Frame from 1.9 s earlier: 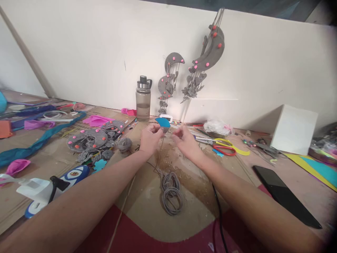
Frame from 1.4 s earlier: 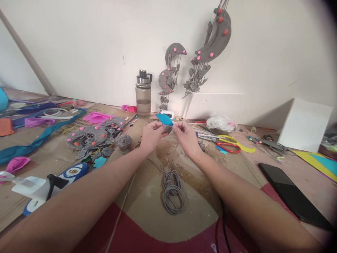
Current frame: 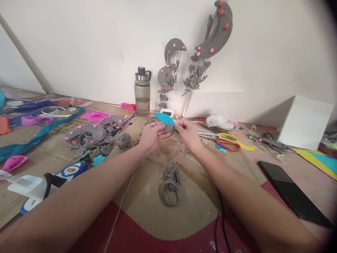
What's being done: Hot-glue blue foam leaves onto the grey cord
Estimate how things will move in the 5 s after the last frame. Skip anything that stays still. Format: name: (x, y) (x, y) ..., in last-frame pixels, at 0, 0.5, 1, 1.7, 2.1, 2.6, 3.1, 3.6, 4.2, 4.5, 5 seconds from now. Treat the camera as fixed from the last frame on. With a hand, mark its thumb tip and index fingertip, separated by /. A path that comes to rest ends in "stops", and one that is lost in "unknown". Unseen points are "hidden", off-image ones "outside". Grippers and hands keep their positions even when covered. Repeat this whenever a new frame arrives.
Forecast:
blue foam crescent partly wrapped in grey cord: (166, 122) (167, 122) (166, 124) (166, 127) (166, 127) (166, 126) (167, 127) stops
left hand: (167, 125)/(164, 125) (166, 124)/(165, 125) (164, 126)/(163, 126) (164, 129)/(163, 129) stops
right hand: (175, 125)/(175, 127) (175, 125)/(176, 128) (174, 126)/(174, 129) (175, 131)/(174, 133) (175, 130)/(174, 132) (175, 130)/(174, 132) stops

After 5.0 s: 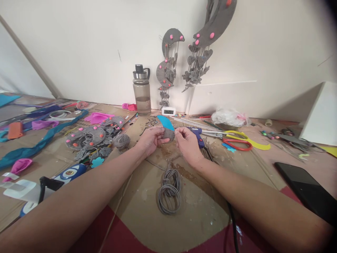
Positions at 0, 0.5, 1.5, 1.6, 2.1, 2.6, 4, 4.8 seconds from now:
blue foam crescent partly wrapped in grey cord: (168, 127) (168, 128) (168, 126) (167, 125) (171, 124) (173, 125) (172, 125) (151, 115)
loose grey cord: (169, 190) (170, 190) (169, 190) (169, 190) (169, 190) (169, 190) (169, 190) (176, 167)
left hand: (165, 130)/(165, 130) (166, 129)/(164, 130) (174, 138)/(168, 133) (174, 136)/(168, 132) (173, 135)/(167, 129) (171, 128)/(168, 128) (167, 124)/(165, 127) (148, 115)/(147, 118)
right hand: (176, 131)/(175, 134) (176, 131)/(175, 133) (176, 131)/(174, 134) (175, 132)/(173, 134) (174, 132)/(170, 132) (174, 133)/(169, 129) (174, 131)/(176, 130) (174, 122)/(169, 124)

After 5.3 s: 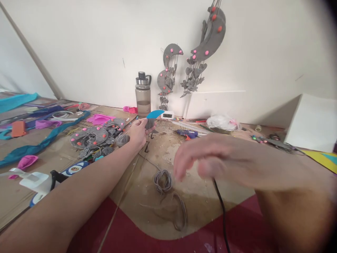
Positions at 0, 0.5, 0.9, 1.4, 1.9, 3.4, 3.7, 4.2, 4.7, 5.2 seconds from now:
blue foam crescent partly wrapped in grey cord: (152, 117) (156, 119) (156, 119) (159, 121) stops
blue hot glue gun: (188, 134) (188, 135) (189, 120) (177, 127) (176, 129) hidden (180, 127) (177, 129) (176, 130) (179, 127)
left hand: (148, 118)/(148, 120) (153, 121)/(152, 121) (154, 122)/(151, 122) (157, 124)/(154, 125) (159, 125)/(155, 125) (156, 121)/(152, 122) (155, 122)/(151, 123) (158, 123)/(154, 124) (159, 124)/(157, 125) (157, 122)/(154, 123)
right hand: (193, 169)/(181, 181) (190, 140)/(194, 140) (187, 130)/(187, 126) (172, 136)/(172, 131) (172, 138)/(171, 132) unknown

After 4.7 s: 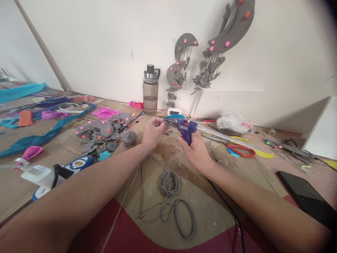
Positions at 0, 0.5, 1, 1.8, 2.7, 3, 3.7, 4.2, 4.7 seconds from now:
blue foam crescent partly wrapped in grey cord: (170, 119) (168, 117) (167, 115) (174, 116) (174, 117) (174, 117) (175, 118) stops
blue hot glue gun: (186, 129) (190, 127) (192, 126) (194, 134) (194, 134) (194, 134) (194, 134) hidden hidden
right hand: (180, 137)/(180, 133) (183, 135)/(183, 130) (185, 133)/(188, 132) (168, 128)/(173, 122) (176, 123)/(174, 124) (176, 123)/(175, 124) (181, 121)/(180, 124) (179, 121)/(180, 124) (181, 118)/(183, 123)

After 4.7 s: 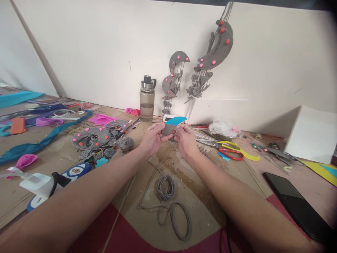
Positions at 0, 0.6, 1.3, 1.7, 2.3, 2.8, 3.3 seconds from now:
blue foam crescent partly wrapped in grey cord: (172, 124) (170, 124) (174, 130) (175, 130) (174, 131) (176, 133) (171, 131)
left hand: (166, 126)/(166, 126) (164, 126)/(166, 126) (166, 129)/(167, 128) (168, 129)/(170, 129) (167, 130)/(168, 131) (169, 133)/(167, 135) (171, 136)/(171, 138)
right hand: (176, 125)/(178, 130) (174, 127)/(176, 131) (178, 133)/(179, 137) (179, 133)/(179, 137) (178, 133)/(178, 138) (180, 133)/(179, 137) (173, 136)/(171, 137)

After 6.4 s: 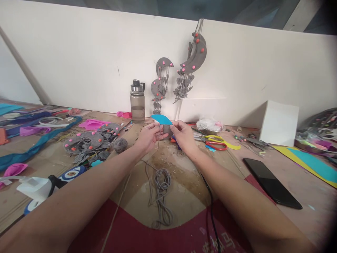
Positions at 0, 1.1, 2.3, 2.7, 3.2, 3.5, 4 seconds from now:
blue foam crescent partly wrapped in grey cord: (164, 122) (152, 125) (150, 125) stops
blue hot glue gun: (173, 139) hidden (169, 130) stops
left hand: (164, 126)/(161, 127) (152, 127)/(149, 129) (152, 127)/(149, 129) (153, 127)/(149, 129) (151, 127)/(148, 128) stops

